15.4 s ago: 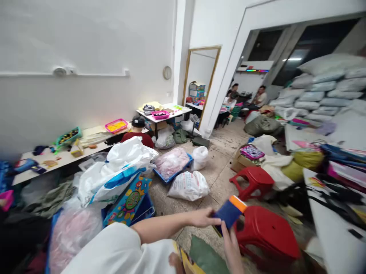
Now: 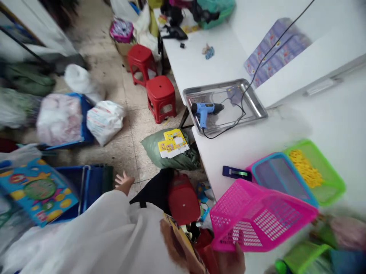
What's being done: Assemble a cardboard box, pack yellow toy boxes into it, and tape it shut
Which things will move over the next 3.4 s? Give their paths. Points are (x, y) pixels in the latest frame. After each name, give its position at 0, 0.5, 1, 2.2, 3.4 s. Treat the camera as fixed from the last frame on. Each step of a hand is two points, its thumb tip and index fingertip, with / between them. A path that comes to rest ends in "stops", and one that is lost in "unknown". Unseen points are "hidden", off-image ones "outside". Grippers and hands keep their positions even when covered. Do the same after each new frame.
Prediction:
pink plastic basket: (259, 217) (221, 166) (149, 99) hidden hidden
right hand: (235, 238)/(239, 229) (208, 188)/(208, 181) (148, 109)/(150, 109) unknown

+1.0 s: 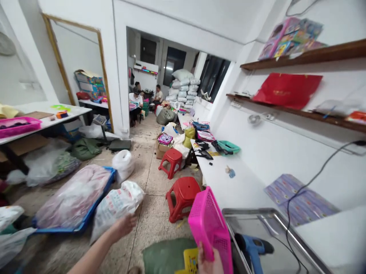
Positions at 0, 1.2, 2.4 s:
left hand: (135, 214)/(135, 214) (158, 125)/(155, 129) unknown

